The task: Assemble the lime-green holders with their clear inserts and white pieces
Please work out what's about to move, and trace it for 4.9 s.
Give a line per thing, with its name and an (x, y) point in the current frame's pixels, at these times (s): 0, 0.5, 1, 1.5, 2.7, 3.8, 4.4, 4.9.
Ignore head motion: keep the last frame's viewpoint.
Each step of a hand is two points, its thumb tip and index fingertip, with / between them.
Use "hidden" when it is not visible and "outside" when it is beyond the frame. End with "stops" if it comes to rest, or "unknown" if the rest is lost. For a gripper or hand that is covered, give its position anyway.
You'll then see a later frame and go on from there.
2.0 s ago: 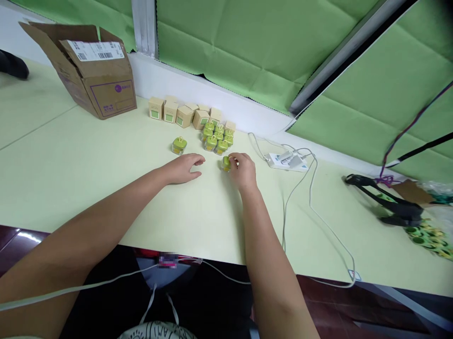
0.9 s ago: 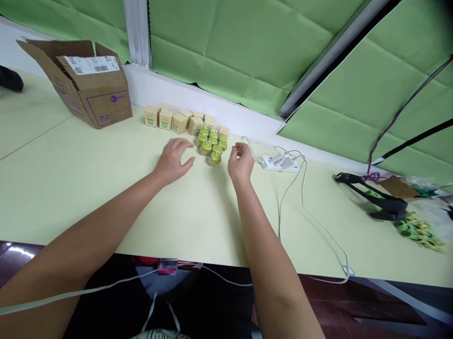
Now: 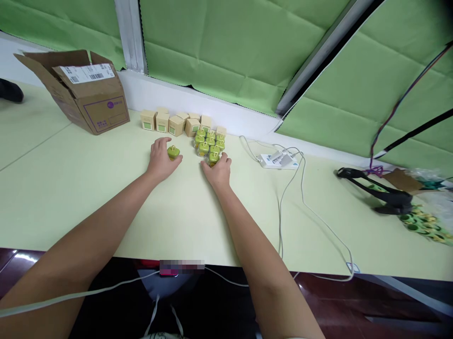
lime-green holder: (173, 152) (188, 166) (204, 162) (207, 162) hidden hidden (206, 162) (204, 163)
clear plastic insert: (172, 156) (187, 170) (187, 164) stops
white cylindrical piece: hidden hidden (198, 163) (198, 160) (197, 166) (197, 165) (191, 154) (186, 162)
left hand: (179, 157)/(172, 141) (193, 176)/(193, 157) (191, 173)/(190, 160) (201, 162)/(200, 154) (200, 166)/(207, 159) (200, 170)/(203, 162) (193, 159)/(195, 149) (197, 160)/(196, 164)
right hand: (204, 162)/(220, 154) (193, 166)/(194, 164) (210, 157)/(209, 162) (206, 159)/(209, 160) (202, 157)/(197, 156) (202, 157)/(199, 158) (212, 152)/(205, 158) (207, 153)/(203, 160)

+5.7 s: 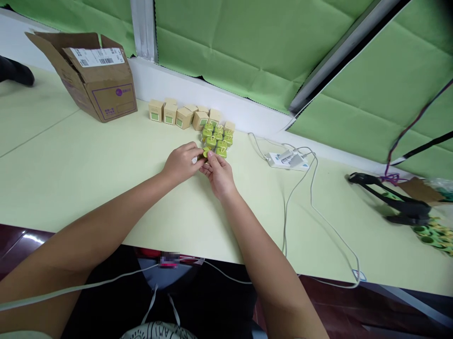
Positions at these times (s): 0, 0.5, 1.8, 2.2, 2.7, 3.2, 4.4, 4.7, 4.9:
lime-green holder: (207, 153) (204, 156) (214, 165) (203, 169) (204, 170) (201, 172) stops
white cylindrical piece: (195, 160) (190, 156) (187, 163) (184, 163) (179, 163) hidden (179, 170) stops
left hand: (201, 157)/(203, 160) (203, 159)/(204, 159) (191, 168)/(191, 167) (189, 168)/(186, 171) (187, 169)/(178, 166) (190, 171)/(181, 164) (182, 139)/(174, 141) (188, 138)/(168, 147) (187, 138)/(168, 149)
right hand: (209, 149)/(205, 154) (207, 156)/(207, 157) (201, 162)/(211, 162) (191, 173)/(207, 172) (195, 168)/(206, 174) (197, 168)/(205, 174) (222, 166)/(220, 168) (214, 167)/(207, 169) (197, 169)/(192, 164)

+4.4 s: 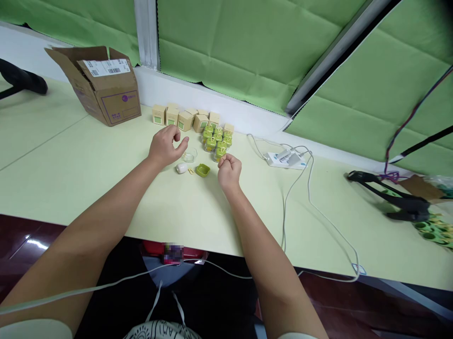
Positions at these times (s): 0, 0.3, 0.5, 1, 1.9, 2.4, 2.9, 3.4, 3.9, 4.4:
small yellow clip: (190, 171) (190, 171) (190, 171) (191, 170) (218, 154) (201, 167) (198, 174) (195, 180) stops
left hand: (184, 139)/(177, 141) (190, 138)/(171, 147) (189, 138)/(171, 149) (187, 143)/(173, 151) (186, 144)/(176, 149) (188, 147)/(176, 155) (187, 152)/(175, 158) (188, 161)/(174, 161) (191, 167)/(176, 163) (192, 167)/(177, 163)
right hand: (222, 165)/(220, 166) (214, 165)/(208, 168) (198, 168)/(193, 163) (191, 171)/(189, 171) (217, 154)/(217, 153) (202, 167)/(204, 169) (198, 176)/(200, 184) (148, 320)/(155, 324) (169, 259)/(174, 242) (169, 242)/(169, 239)

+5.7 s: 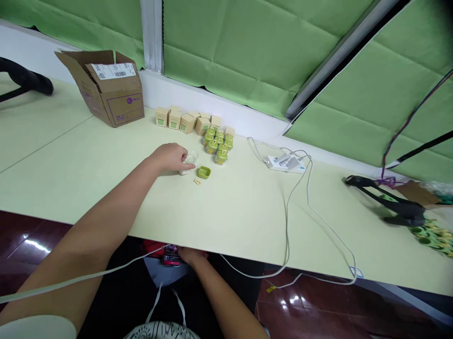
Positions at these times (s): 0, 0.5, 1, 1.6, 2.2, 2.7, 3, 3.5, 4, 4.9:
lime-green holder: (203, 172) (203, 172) (203, 172) (207, 169) (207, 169) (207, 170) (208, 170) (205, 163) stops
small yellow clip: (197, 182) (197, 182) (197, 182) (197, 182) (197, 182) (215, 158) (219, 154) (208, 160) (207, 159) hidden
left hand: (193, 168)/(180, 165) (193, 169)/(180, 165) (192, 176)/(184, 170) (193, 171)/(185, 168) (195, 170)/(188, 164) (202, 163)/(202, 160) (206, 175)/(209, 171) (204, 171)/(207, 161) (206, 167)/(209, 156) (203, 173)/(211, 164)
right hand: (175, 243)/(176, 235) (160, 302)/(167, 295) (210, 155)/(211, 152) (201, 171)/(204, 162) (201, 172)/(202, 163) (212, 159)/(214, 160) (218, 155)/(219, 154) (209, 163)/(209, 163) (211, 162)/(205, 160) (212, 168)/(206, 172)

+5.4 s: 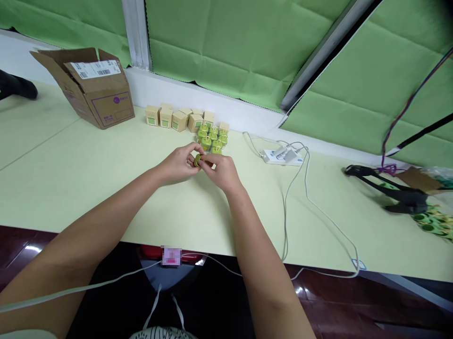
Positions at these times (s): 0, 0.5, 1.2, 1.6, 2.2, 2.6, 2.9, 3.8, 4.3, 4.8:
lime-green holder: (197, 160) (202, 160) (203, 162) (201, 160) (179, 137) (188, 152) (192, 156) (195, 151) stops
white cylindrical piece: hidden hidden hidden hidden (182, 167) (208, 146) (202, 150) stops
left hand: (198, 169)/(203, 157) (200, 168)/(203, 154) (200, 171)/(206, 160) (199, 167)/(203, 153) (181, 146)/(175, 128) (190, 161)/(187, 143) (193, 165)/(192, 147) (199, 158)/(198, 144) stops
right hand: (202, 163)/(197, 167) (200, 158)/(200, 157) (200, 162)/(200, 160) (203, 154)/(201, 155) (179, 171)/(180, 165) (205, 147)/(210, 145) (199, 150)/(204, 148) (200, 150)/(203, 150) (198, 152)/(203, 150) (201, 152)/(204, 148)

